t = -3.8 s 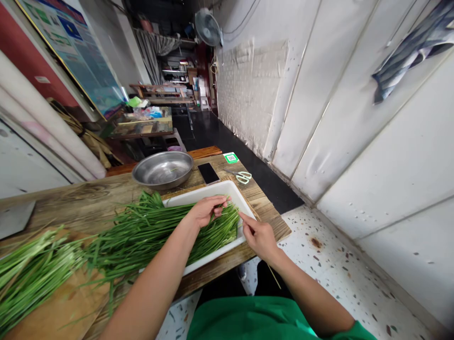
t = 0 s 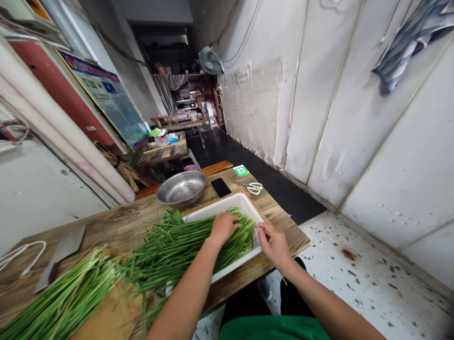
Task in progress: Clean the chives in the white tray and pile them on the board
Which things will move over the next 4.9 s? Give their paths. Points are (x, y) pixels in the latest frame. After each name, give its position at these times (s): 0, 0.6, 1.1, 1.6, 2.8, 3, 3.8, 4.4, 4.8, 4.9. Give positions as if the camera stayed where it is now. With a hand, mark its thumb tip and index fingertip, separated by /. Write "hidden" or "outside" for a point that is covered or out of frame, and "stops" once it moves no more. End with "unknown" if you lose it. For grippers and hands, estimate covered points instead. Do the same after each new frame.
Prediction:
thin bamboo skewer: (275, 261) (284, 271) (285, 272) stops
left hand: (242, 224)/(241, 223) (247, 226)/(248, 226) (247, 223)/(250, 224) (243, 216)/(245, 216) stops
right hand: (261, 231)/(256, 228) (266, 238)/(261, 236) (267, 238)/(262, 236) (269, 239)/(263, 235) (268, 242)/(260, 238) stops

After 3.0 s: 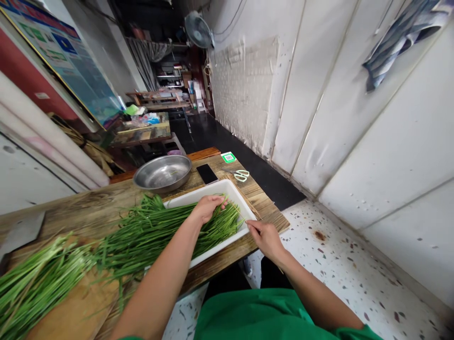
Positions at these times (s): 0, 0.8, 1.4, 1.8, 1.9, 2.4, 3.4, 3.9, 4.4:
left hand: (228, 199)/(227, 202) (226, 200)/(227, 202) (227, 200)/(226, 203) (226, 200)/(225, 203) (226, 200)/(226, 203) (227, 201)/(226, 204) (227, 203)/(229, 206) (215, 203)/(217, 204) (220, 200)/(221, 201)

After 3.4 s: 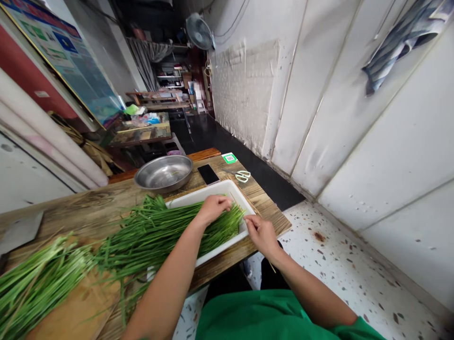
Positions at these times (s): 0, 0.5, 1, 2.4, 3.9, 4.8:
left hand: (230, 203)/(232, 206) (217, 204)/(218, 204) (222, 201)/(223, 202) (231, 195)/(231, 194) (224, 203)/(225, 204) (230, 194)/(231, 195)

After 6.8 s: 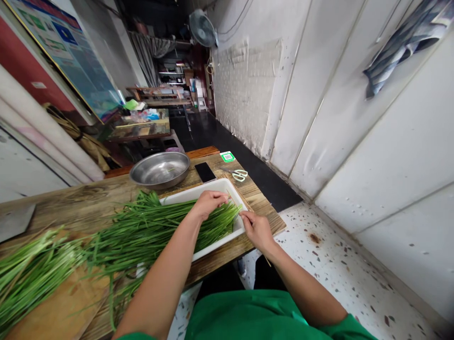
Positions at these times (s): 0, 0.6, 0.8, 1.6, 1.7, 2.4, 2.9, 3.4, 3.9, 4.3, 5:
left hand: (230, 199)/(231, 202) (219, 205)/(220, 207) (219, 207)/(219, 209) (226, 193)/(225, 196) (227, 192)/(226, 195) (225, 191)/(225, 195) (225, 191)/(225, 195) (225, 192)/(224, 195) (225, 192)/(226, 196) (227, 195)/(228, 199) (218, 207)/(219, 207)

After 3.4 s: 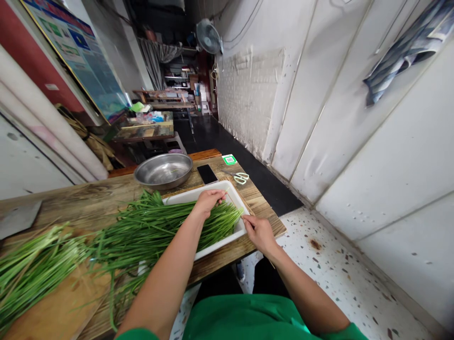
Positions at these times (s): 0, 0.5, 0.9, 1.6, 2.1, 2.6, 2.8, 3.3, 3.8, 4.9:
left hand: (227, 193)/(226, 197) (227, 193)/(227, 198) (229, 196)/(229, 200) (219, 208)/(220, 208) (222, 208)/(222, 208) (224, 208)/(225, 208) (221, 200)/(222, 202) (221, 196)/(221, 194) (226, 193)/(225, 197) (225, 193)/(225, 196)

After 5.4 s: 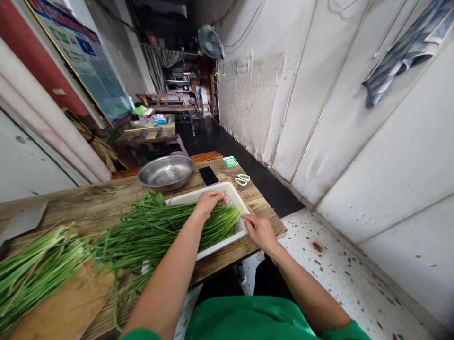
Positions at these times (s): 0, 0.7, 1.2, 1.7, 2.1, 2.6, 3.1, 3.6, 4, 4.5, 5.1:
left hand: (226, 194)/(226, 197) (228, 196)/(228, 198) (235, 205)/(235, 205) (233, 201)/(235, 202) (216, 189)/(218, 190) (200, 180)/(199, 173) (222, 201)/(223, 201) (224, 201)/(219, 202) (229, 198)/(230, 198) stops

